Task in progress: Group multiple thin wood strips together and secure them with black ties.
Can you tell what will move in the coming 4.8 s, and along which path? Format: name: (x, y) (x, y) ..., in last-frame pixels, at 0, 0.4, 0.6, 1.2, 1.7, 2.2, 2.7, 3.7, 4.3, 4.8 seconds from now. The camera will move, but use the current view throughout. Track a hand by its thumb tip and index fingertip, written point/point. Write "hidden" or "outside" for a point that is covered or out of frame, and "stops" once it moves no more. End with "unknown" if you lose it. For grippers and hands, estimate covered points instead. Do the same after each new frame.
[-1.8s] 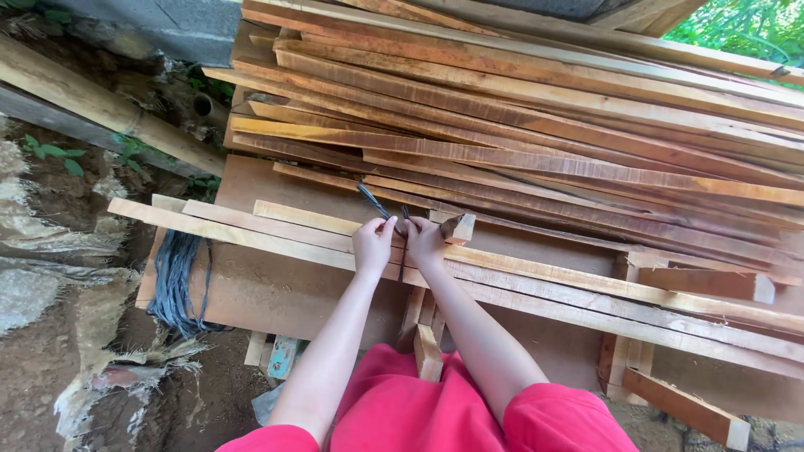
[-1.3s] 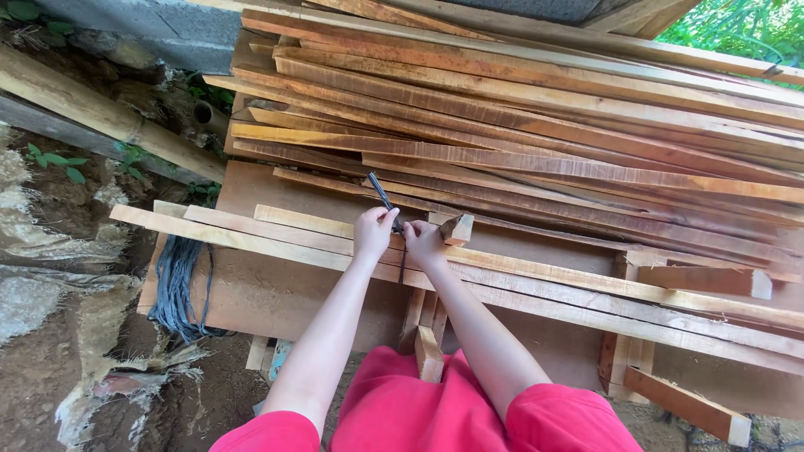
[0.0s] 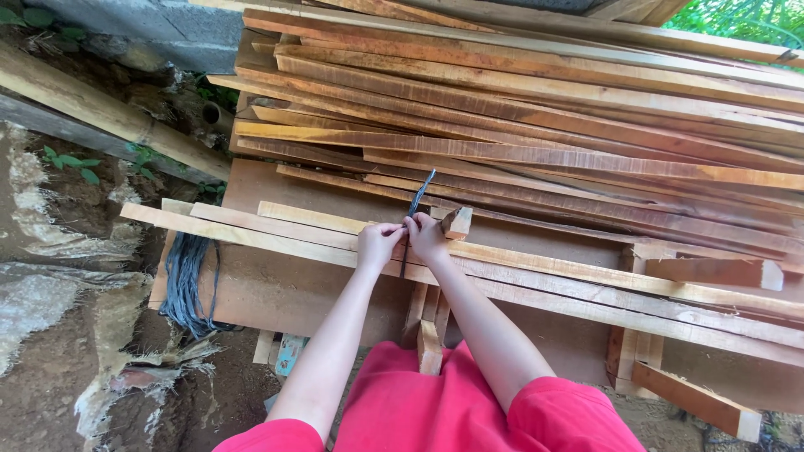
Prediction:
left hand: (406, 234)/(404, 227) (403, 231)/(403, 227) (404, 229)/(403, 228) (405, 235)/(404, 233) (404, 235)/(404, 233) (403, 235)/(405, 231) (402, 230)/(403, 228) (418, 213)/(409, 208) (412, 214)/(407, 225) (420, 249)/(409, 219)
right hand: (409, 218)/(405, 224) (409, 227)/(412, 222) (409, 233)/(414, 231) (413, 231)/(402, 225) (417, 239)/(416, 245) (407, 249)/(415, 237) (410, 234)/(416, 233) (408, 247)/(423, 245) (417, 248)/(420, 253) (449, 288)/(461, 260)

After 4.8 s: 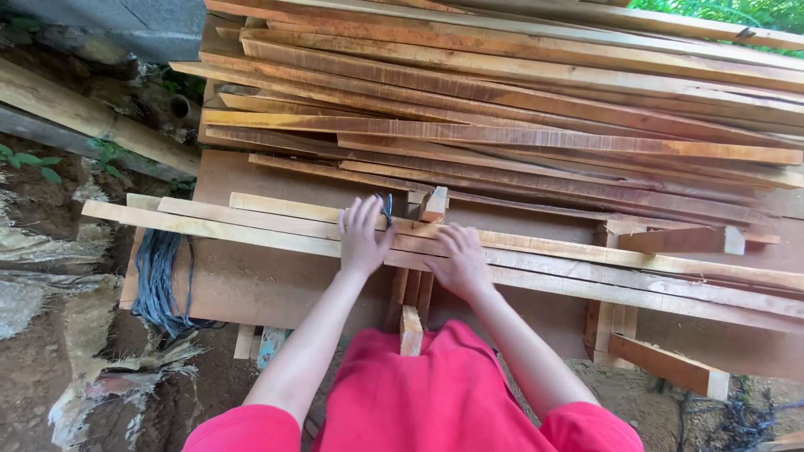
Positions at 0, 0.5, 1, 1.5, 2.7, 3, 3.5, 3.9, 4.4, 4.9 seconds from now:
black plastic tie: hidden hidden hidden hidden hidden hidden (160, 299) (179, 268) (187, 260) (211, 255)
left hand: (395, 227)/(382, 197) (403, 268)/(401, 224) (418, 267)/(401, 222) (419, 265)/(399, 221) (117, 291)/(119, 284) (135, 282)/(127, 276) (133, 291)/(132, 292) (132, 294)/(134, 293) (149, 278)/(150, 280) (147, 269)/(142, 267)
right hand: (425, 262)/(435, 234) (475, 280)/(494, 225) (473, 279)/(493, 225) (471, 277)/(492, 223) (159, 295)/(169, 288) (155, 302)/(163, 297) (160, 281)/(170, 275) (174, 267)/(180, 264) (192, 269)/(182, 266) (211, 262)/(205, 260)

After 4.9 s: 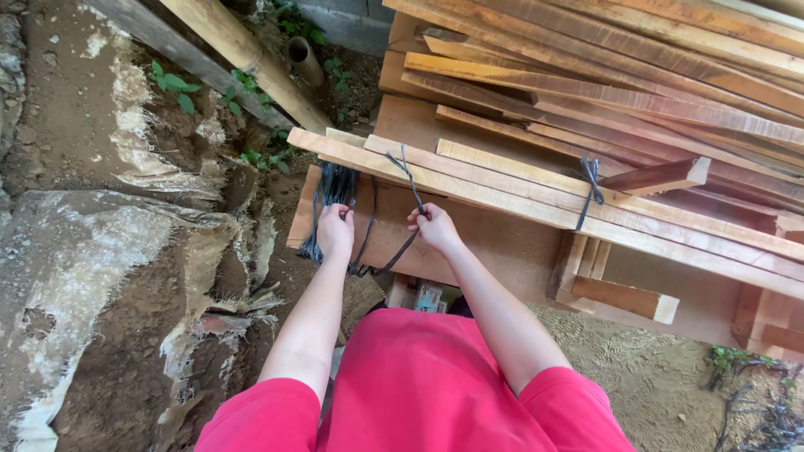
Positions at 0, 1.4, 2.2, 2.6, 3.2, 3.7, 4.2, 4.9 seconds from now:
black plastic tie: (421, 211) outside (785, 256) (789, 260) (786, 262) (787, 263) (776, 292) (696, 230)
left hand: (351, 215)/(347, 213) (746, 286)/(753, 225) (697, 286)/(723, 236) (700, 287)/(726, 237) (700, 286)/(733, 237) (698, 286)/(734, 237) (704, 281)/(742, 232) (735, 233)/(693, 235)
right hand: (420, 217)/(413, 215) outside (798, 268)/(791, 268) (803, 270)/(796, 270) (797, 272)/(792, 270) (795, 272)/(790, 271) (783, 299)/(772, 299) (670, 288)/(665, 284)

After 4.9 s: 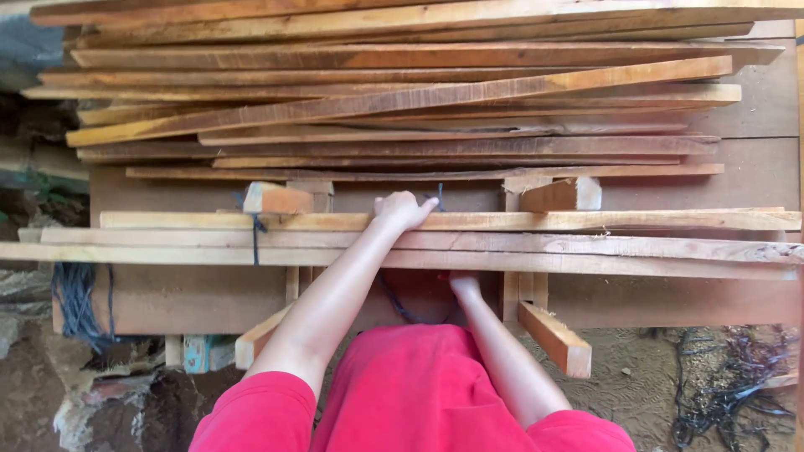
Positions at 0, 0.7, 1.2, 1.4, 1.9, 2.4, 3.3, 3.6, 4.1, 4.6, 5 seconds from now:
black plastic tie: (438, 201) (450, 195) (455, 219) (454, 214) (453, 208) (459, 229) (458, 220) (461, 220) (469, 215) (457, 217) (446, 208)
left hand: (435, 203)/(415, 212) (459, 182)/(457, 192) (457, 205)/(449, 209) (456, 204)/(448, 210) (455, 196)/(451, 208) (449, 197)/(445, 210) (452, 198)/(446, 211) (443, 191)/(446, 207) (455, 200)/(448, 215) (456, 199)/(456, 213) (445, 195)/(447, 209)
right hand: (453, 262)/(452, 259) (445, 277)/(445, 280) (468, 251)/(457, 268) (466, 241)/(454, 257) (461, 242)/(451, 258) (466, 183)/(461, 202) (468, 199)/(470, 201) (454, 216)/(458, 210) (466, 192)/(458, 202) (464, 186)/(469, 187) (450, 224)/(450, 221)

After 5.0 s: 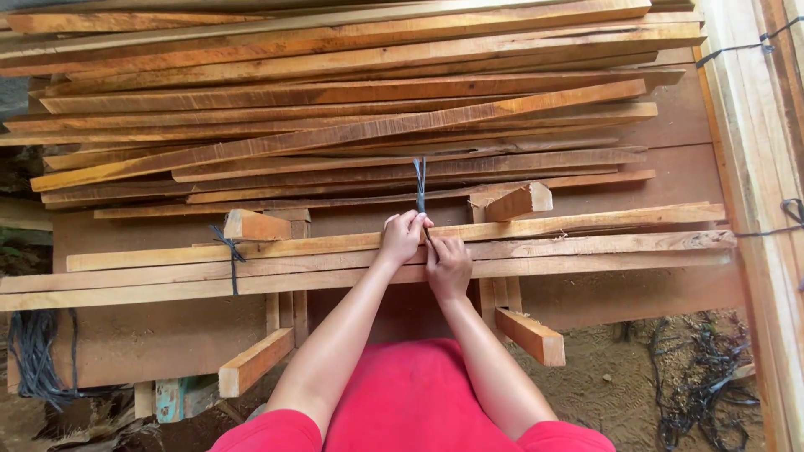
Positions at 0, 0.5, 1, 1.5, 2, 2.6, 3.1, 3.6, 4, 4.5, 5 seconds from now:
black plastic tie: (425, 226) (437, 220) (432, 221) (432, 224) (432, 219) (431, 220) (426, 207) (425, 212) (433, 214) (432, 222) (435, 226)
left hand: (423, 214)/(426, 227) (412, 214)/(409, 229) (415, 213)/(408, 226) (416, 213)/(409, 224) (417, 214)/(410, 226) (413, 224)/(414, 228) (439, 213)/(433, 216) (414, 207)/(406, 207) (432, 206)/(433, 217) (433, 210)/(430, 225) (431, 218)/(431, 221)
right hand: (430, 241)/(429, 238) (440, 234)/(437, 238) (436, 235)/(437, 237) (436, 234)/(438, 238) (437, 235)/(439, 238) (438, 236)/(439, 231) (427, 230)/(427, 233) (428, 219)/(426, 224) (433, 221)/(429, 220) (438, 217)/(436, 228) (439, 215)/(436, 226)

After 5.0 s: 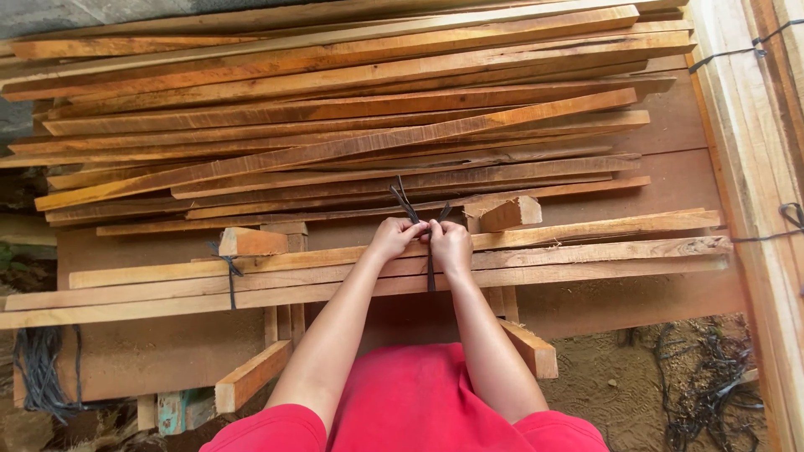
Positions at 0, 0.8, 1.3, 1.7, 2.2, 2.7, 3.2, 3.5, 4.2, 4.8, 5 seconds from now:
right hand: (430, 224)/(428, 234) (427, 237)/(422, 228) (430, 237)/(425, 234) (425, 245)/(422, 249) (421, 251)/(419, 247) (423, 249)/(419, 246) (421, 244)/(422, 225) (422, 242)/(426, 237) (420, 242)/(421, 228) (418, 256)/(415, 256) (419, 256)/(419, 256)

